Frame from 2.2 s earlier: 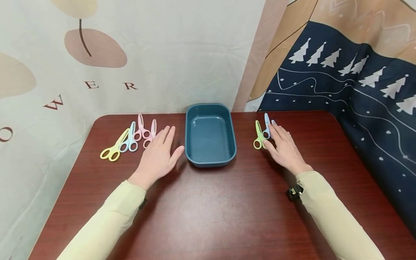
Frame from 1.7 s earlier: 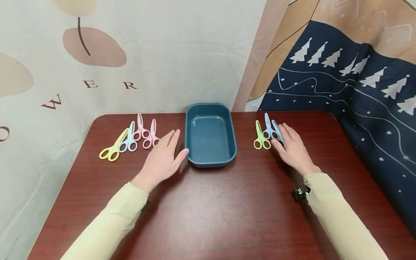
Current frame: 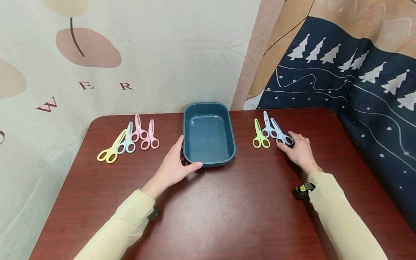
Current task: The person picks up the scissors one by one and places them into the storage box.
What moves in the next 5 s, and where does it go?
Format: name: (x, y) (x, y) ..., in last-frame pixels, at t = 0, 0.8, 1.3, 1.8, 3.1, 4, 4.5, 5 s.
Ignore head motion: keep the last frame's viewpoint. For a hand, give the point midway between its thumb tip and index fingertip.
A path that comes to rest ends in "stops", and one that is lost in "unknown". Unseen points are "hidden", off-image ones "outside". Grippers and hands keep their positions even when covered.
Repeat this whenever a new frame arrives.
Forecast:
light blue scissors: (279, 132) (279, 133) (280, 132) (280, 132) (284, 130) (282, 126) (274, 124) (273, 123)
right hand: (279, 138) (279, 139) (278, 138) (283, 137) (288, 133) (286, 129) (281, 129) (280, 129)

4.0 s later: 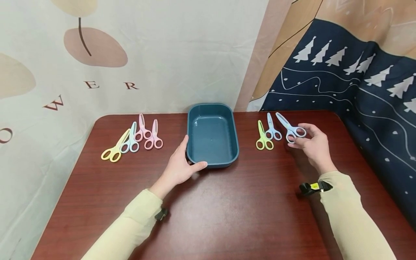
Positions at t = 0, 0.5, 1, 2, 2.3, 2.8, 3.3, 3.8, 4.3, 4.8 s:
light blue scissors: (289, 128) (283, 127) (283, 126) (277, 125) (274, 125) (264, 125) (256, 129) (249, 131) (244, 132) (237, 136)
right hand: (290, 132) (285, 131) (284, 131) (280, 130) (276, 129) (267, 130) (259, 132) (253, 134) (248, 135) (243, 137)

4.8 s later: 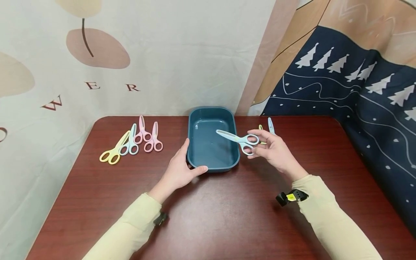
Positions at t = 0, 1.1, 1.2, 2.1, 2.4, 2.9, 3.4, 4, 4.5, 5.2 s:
light blue scissors: (239, 140) (228, 145) (228, 145) (219, 148) (216, 150) (213, 154) (213, 157) (214, 159) stops
right hand: (244, 141) (233, 145) (233, 145) (223, 147) (220, 149) (216, 151) (215, 155) stops

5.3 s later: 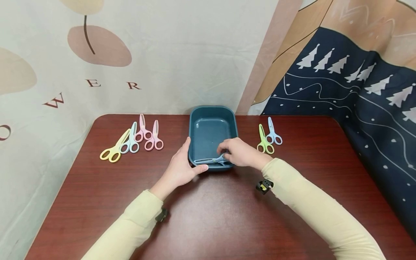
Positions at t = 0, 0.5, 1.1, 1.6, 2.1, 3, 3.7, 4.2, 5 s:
right hand: (215, 155) (215, 153) (222, 149) (231, 144) (244, 139) (260, 142) (260, 144) stops

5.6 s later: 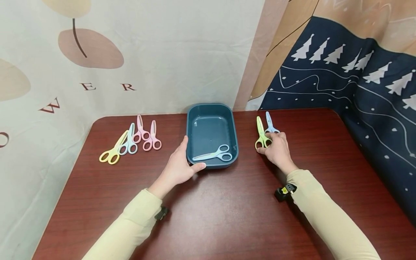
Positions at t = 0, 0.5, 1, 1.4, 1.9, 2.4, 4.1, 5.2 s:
light green scissors: (262, 134) (260, 134) (260, 135) (259, 134) (256, 136) (257, 135) (254, 136) (253, 131)
right hand: (257, 142) (255, 141) (254, 141) (258, 139) (261, 137) (260, 137) (257, 136) (256, 131)

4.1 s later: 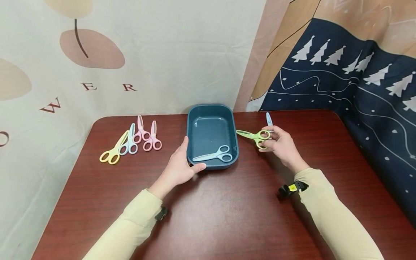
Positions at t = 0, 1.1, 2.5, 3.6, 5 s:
light green scissors: (254, 136) (254, 131) (251, 130) (243, 135) (235, 140)
right hand: (257, 136) (256, 132) (254, 130) (246, 134) (238, 138)

